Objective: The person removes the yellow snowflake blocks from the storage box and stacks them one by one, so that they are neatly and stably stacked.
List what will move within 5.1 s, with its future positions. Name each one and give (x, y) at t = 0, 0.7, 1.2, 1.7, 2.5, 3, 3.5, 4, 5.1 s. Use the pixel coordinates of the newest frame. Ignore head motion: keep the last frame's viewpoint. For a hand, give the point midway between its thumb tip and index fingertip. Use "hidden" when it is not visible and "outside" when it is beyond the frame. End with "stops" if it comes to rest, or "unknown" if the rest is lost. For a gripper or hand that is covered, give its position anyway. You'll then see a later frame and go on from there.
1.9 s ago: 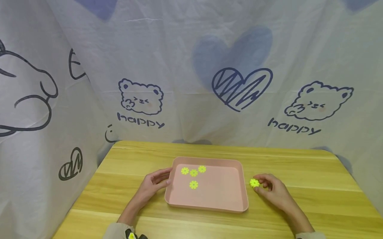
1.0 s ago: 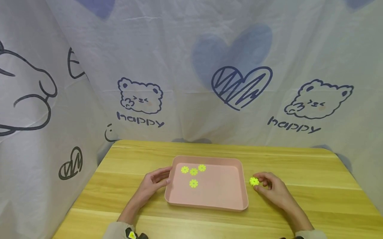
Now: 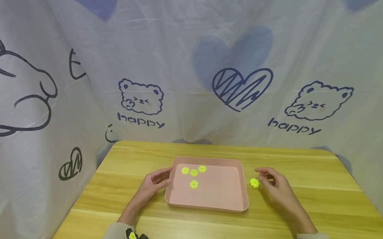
yellow snowflake block: (194, 185) (194, 185) (194, 185) (194, 185) (194, 185) (194, 185) (200, 180) (205, 180) (221, 180)
right hand: (252, 170) (226, 173) (211, 174) (200, 176) (193, 181) (194, 182) (199, 175) (204, 175) (218, 177)

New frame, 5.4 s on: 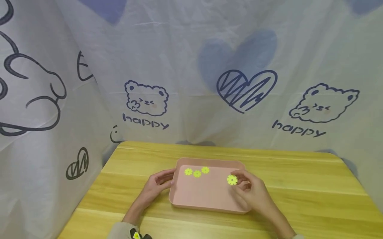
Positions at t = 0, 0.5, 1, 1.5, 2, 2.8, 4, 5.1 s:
yellow snowflake block: (232, 180) (242, 178) (247, 177) (252, 175) (259, 175) (259, 182) stops
right hand: (228, 177) (237, 175) (242, 174) (247, 173) (253, 172) (254, 178) stops

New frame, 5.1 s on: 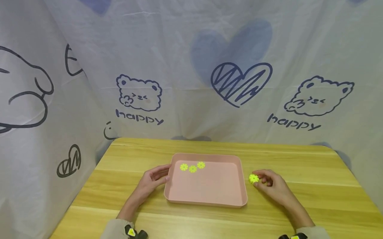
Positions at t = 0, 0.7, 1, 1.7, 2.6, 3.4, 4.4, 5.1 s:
yellow snowflake block: (201, 165) (201, 165) (201, 165) (201, 165) (201, 165) (202, 168) (206, 172) (215, 170)
right hand: (249, 175) (251, 173) (252, 169) (229, 164) (204, 161) (199, 166) (202, 167) (211, 167)

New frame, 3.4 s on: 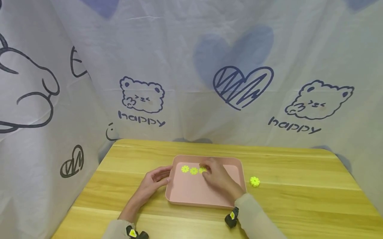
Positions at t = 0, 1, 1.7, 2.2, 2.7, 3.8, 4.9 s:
yellow snowflake block: (203, 170) (207, 174) (216, 171) (220, 173) (227, 175) (244, 177) (255, 177)
right hand: (200, 167) (203, 169) (212, 168) (216, 171) (224, 173) (239, 174) (249, 173)

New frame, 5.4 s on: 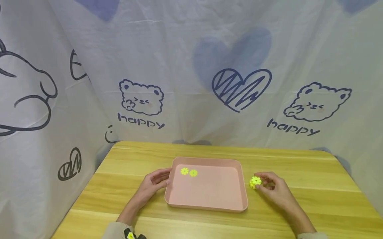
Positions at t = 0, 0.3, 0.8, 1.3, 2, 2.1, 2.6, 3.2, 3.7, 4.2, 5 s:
right hand: (251, 177) (250, 178) (249, 178) (249, 178) (249, 178) (249, 178) (248, 178) (249, 178) (250, 177) (248, 172) (219, 171)

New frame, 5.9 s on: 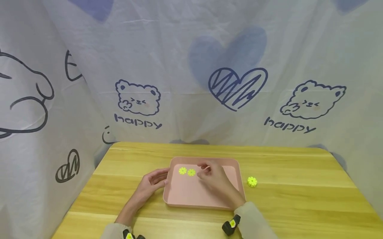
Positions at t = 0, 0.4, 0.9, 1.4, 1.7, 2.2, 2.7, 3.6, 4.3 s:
yellow snowflake block: (191, 173) (191, 173) (192, 173) (193, 174) (197, 173) (203, 169) (213, 170) (233, 174) (247, 174)
right hand: (197, 167) (193, 168) (190, 170) (193, 170) (196, 168) (201, 167) (210, 168) (229, 171) (241, 172)

